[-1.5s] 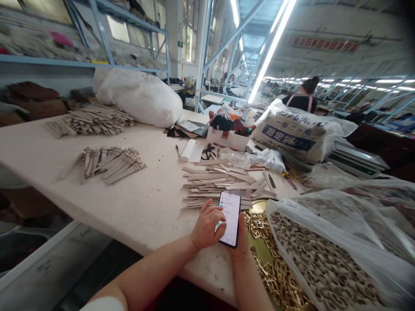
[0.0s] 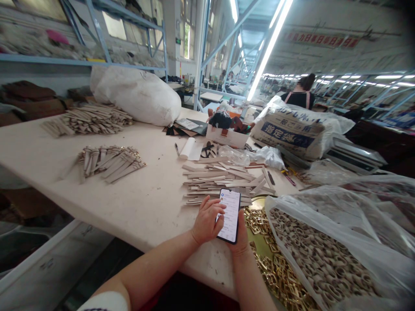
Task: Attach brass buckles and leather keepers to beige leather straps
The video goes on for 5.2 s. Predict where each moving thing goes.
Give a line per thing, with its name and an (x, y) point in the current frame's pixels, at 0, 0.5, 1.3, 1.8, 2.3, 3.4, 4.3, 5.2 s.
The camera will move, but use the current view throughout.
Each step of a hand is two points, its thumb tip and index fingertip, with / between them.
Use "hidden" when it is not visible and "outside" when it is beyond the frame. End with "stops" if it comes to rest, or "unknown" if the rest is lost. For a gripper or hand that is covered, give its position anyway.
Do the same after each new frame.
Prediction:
black smartphone: (228, 216) (227, 216) (227, 215) (227, 215) (228, 214) (229, 214) (240, 213) (168, 154)
left hand: (221, 217)/(226, 216) (222, 219)/(226, 216) (219, 215)/(224, 213) (218, 213)/(222, 211) (215, 208)/(218, 206) (218, 209)/(221, 207) (216, 216)/(217, 216) (178, 166)/(178, 165)
right hand: (241, 210)/(226, 205) (240, 210)/(226, 204) (238, 209)/(225, 203) (238, 208)/(224, 203) (239, 208)/(226, 203) (240, 209)/(228, 202) (244, 207)/(227, 202) (213, 270)/(210, 253)

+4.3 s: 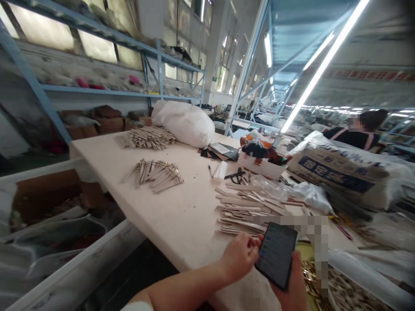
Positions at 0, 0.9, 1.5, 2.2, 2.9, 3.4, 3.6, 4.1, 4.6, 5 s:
black smartphone: (276, 255) (203, 172) stops
plastic bag of leather keepers: (373, 283) (373, 283) (373, 283) outside outside outside outside outside outside outside
pile of brass buckles: (314, 289) (314, 289) (314, 289) (314, 289) outside outside outside outside outside (330, 310)
left hand: (259, 250)/(258, 251) (216, 187)/(215, 186) (256, 226)/(255, 225) (283, 259)/(283, 251) (354, 298)/(341, 281) outside/(365, 310) outside outside outside outside
right hand: (293, 250)/(269, 238) outside/(252, 293) outside/(266, 296) (386, 293)/(387, 293) outside outside outside outside outside outside

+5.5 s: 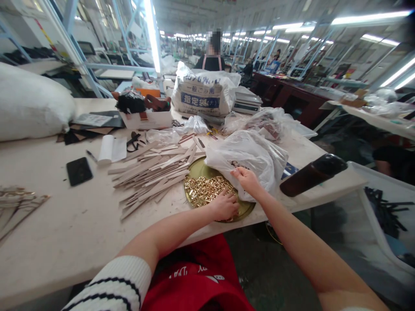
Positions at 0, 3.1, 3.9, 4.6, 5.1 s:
plastic bag of leather keepers: (248, 162) (238, 173) (234, 178) stops
pile of brass buckles: (207, 191) (190, 207) stops
beige leather strap: hidden hidden (158, 202) (171, 244) (156, 237)
small beige leather keeper: hidden hidden hidden (222, 186) (189, 223)
left hand: (239, 212)/(236, 209) (157, 191)/(154, 187) (162, 201)/(165, 199) (176, 228)/(179, 216) (158, 232)/(164, 231)
right hand: (233, 171)/(232, 176) (227, 175)/(225, 174) (228, 176)/(227, 175) (222, 190)/(222, 184) (189, 224)/(192, 223)

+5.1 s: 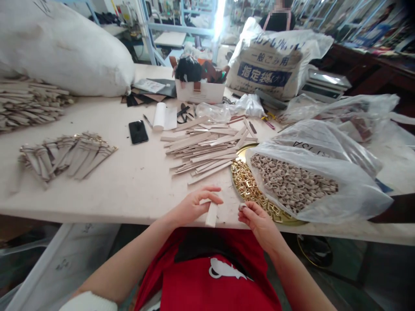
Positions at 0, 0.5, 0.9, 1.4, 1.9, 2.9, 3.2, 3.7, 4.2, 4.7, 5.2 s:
beige leather strap: (213, 210) (207, 201) (218, 213) (218, 212) (221, 220) (222, 213) (218, 206) (213, 209) (212, 221) (210, 221) (216, 213)
small beige leather keeper: (242, 206) (240, 206) (242, 201) (238, 211) (234, 214) (229, 198) hidden hidden hidden hidden hidden
brass buckle: hidden hidden hidden hidden hidden (243, 199) (234, 201) (231, 202) (229, 209) (230, 210) (235, 203)
left hand: (215, 206)/(221, 206) (209, 202)/(205, 200) (224, 212)/(223, 214) (222, 213)/(220, 218) (231, 220)/(234, 216) (235, 199)/(232, 205) (231, 206)/(228, 211) (229, 199)/(227, 201) (229, 203)/(224, 208) (232, 213)/(226, 216) (224, 212)/(222, 219)
right hand: (243, 208)/(244, 208) (245, 204)/(243, 207) (244, 202)/(240, 197) (243, 212)/(238, 208) (236, 215)/(232, 212) (246, 198)/(246, 203) (233, 205)/(230, 203) (235, 203)/(235, 201) (232, 208)/(232, 207) (229, 213)/(230, 208) (238, 204)/(236, 198)

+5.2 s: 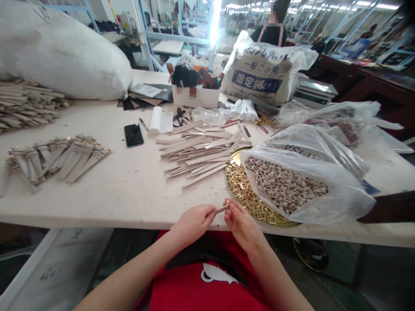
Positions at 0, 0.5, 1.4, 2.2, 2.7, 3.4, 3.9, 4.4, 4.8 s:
beige leather strap: (209, 215) (210, 218) (210, 223) (218, 220) (220, 211) (220, 211) (212, 215) (212, 222) (211, 224)
brass buckle: (228, 205) (228, 208) (219, 216) (227, 209) (230, 202) (229, 209) (221, 215) (225, 221) (224, 220)
small beige leather keeper: hidden hidden hidden (262, 184) (245, 194) (231, 207) hidden hidden hidden
left hand: (216, 214)/(215, 221) (218, 216)/(219, 222) (221, 216)/(217, 222) (234, 210)/(230, 213) (234, 203)/(230, 209) (226, 212)/(222, 219) (222, 216)/(219, 210) (223, 220)/(219, 218) (221, 223)/(216, 222)
right hand: (230, 205)/(229, 200) (231, 208)/(228, 202) (228, 213)/(227, 221) (261, 187)/(260, 189) (242, 197)/(245, 191) (230, 211)/(232, 206) (239, 207)/(229, 213) (226, 223)/(221, 224) (227, 221)/(226, 222)

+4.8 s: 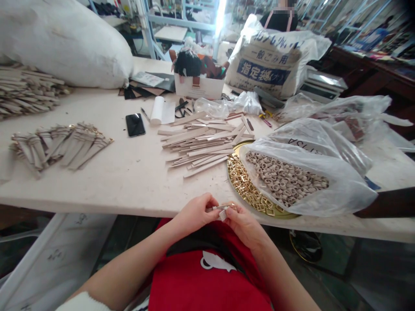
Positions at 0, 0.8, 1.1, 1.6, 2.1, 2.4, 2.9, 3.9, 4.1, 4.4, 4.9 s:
beige leather strap: (211, 210) (210, 212) (211, 212) (204, 209) (199, 183) stops
beige leather strap: hidden hidden hidden hidden (201, 165) (217, 188) (224, 214) (218, 216) (218, 202) (214, 208) (214, 200)
brass buckle: (224, 208) (222, 212) (222, 210) (217, 210) (216, 188) stops
small beige leather keeper: hidden hidden hidden hidden hidden hidden hidden (247, 188) (240, 186) (225, 205) (220, 196)
left hand: (221, 211)/(217, 210) (222, 214)/(221, 215) (224, 212)/(219, 212) (214, 211)/(216, 211) (197, 169)/(196, 170) (203, 190)/(206, 189) (218, 189)/(216, 192) (232, 198)/(235, 203) (228, 196)/(231, 206) (225, 209)/(224, 218) (224, 197)/(227, 200)
right hand: (227, 209)/(226, 211) (226, 207)/(226, 209) (227, 204)/(225, 207) (223, 204)/(219, 207) (222, 195)/(224, 186) (246, 183)/(241, 185) (234, 201)/(234, 208) (250, 183)/(250, 186) (244, 188)/(241, 182) (228, 208)/(227, 204) (245, 185)/(241, 185)

